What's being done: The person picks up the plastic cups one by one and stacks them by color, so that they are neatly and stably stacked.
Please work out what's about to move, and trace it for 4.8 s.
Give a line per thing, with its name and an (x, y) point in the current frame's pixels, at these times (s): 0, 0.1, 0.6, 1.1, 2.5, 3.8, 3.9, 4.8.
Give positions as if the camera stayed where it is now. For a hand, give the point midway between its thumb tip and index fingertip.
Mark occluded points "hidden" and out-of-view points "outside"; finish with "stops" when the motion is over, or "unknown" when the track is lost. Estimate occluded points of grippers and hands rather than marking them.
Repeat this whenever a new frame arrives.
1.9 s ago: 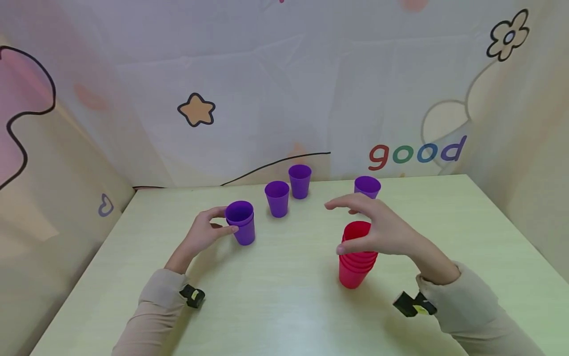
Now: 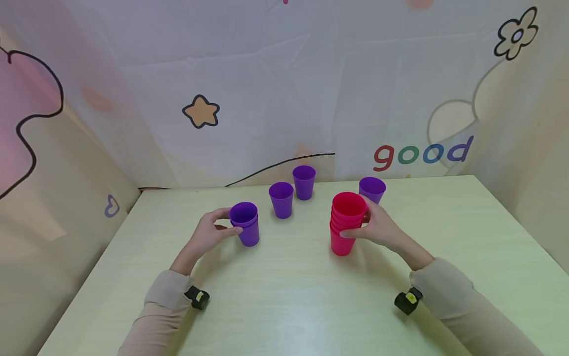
stack of red plastic cups: (346, 223) (345, 220) (341, 209) stops
purple plastic cup: (373, 190) (373, 190) (373, 190) (373, 190) (369, 195) (381, 215) (380, 218) (374, 234)
right hand: (341, 214) (340, 210) (336, 200) (356, 200) (369, 186) (378, 204) (377, 207) (370, 222)

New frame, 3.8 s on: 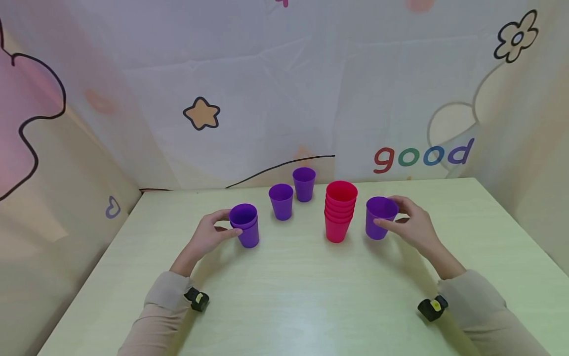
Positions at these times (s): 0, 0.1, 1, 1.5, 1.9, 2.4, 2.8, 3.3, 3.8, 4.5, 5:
purple plastic cup: (380, 218) (379, 220) (372, 235) (358, 243) (339, 246) (313, 241) (296, 228) (282, 215) (269, 205) (250, 197) (243, 196)
right hand: (377, 206) (377, 209) (370, 224) (356, 232) (338, 235) (315, 230) (299, 219) (286, 207) (272, 198) (254, 189) (248, 188)

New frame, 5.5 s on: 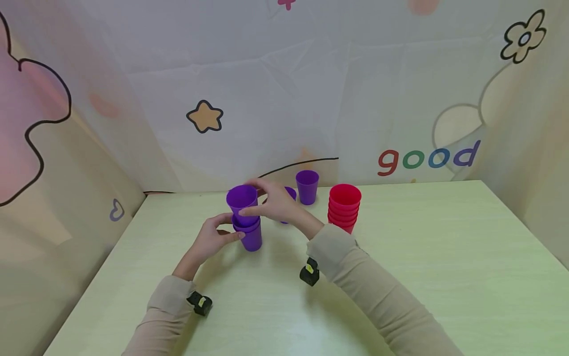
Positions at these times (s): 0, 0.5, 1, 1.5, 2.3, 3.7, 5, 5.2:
purple plastic cup: (244, 204) (242, 211) (246, 217) stops
purple plastic cup: (289, 196) (289, 196) (289, 196) (289, 196) (289, 196) (283, 205) (280, 197) (277, 193)
right hand: (248, 197) (247, 205) (251, 211) (260, 208) (286, 200) (287, 194) (285, 185) (282, 182)

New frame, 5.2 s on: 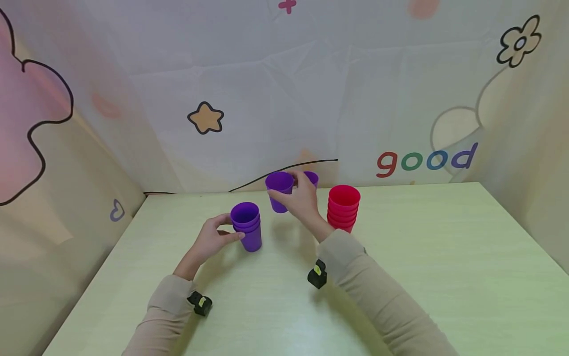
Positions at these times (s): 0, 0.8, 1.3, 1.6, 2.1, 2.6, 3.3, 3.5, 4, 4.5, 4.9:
purple plastic cup: (279, 191) (269, 182) (257, 183) (252, 185) (245, 191) (243, 198) (242, 205) (243, 207) stops
right hand: (282, 182) (272, 172) (261, 173) (255, 175) (248, 181) (247, 189) (247, 198) (247, 200) (248, 203) (249, 203) (265, 187)

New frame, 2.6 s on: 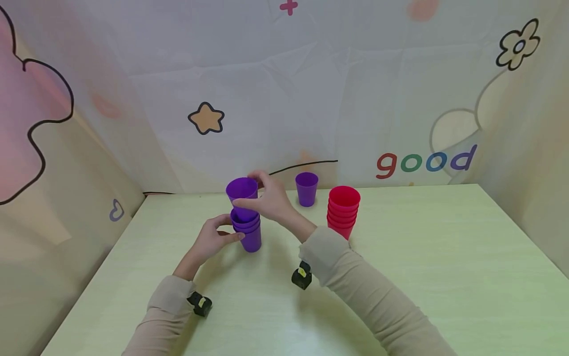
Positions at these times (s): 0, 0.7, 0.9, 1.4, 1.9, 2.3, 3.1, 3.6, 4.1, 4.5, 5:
purple plastic cup: (244, 199) (243, 205) (243, 207) stops
purple plastic cup: (307, 189) (307, 189) (307, 189) (307, 189) (307, 189) (307, 189) (307, 189) (304, 181) (296, 182) (290, 183) (289, 184)
right hand: (247, 189) (247, 198) (247, 201) (248, 204) (249, 204) (265, 188) (302, 180) (307, 180) (301, 182) (296, 182) (294, 183)

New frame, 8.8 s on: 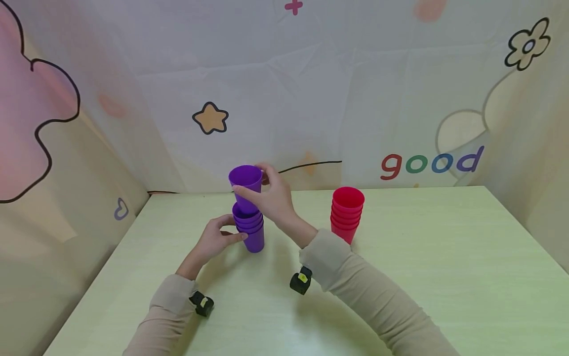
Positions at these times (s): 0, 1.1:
purple plastic cup: (246, 188) (245, 201)
right hand: (252, 176) (249, 195)

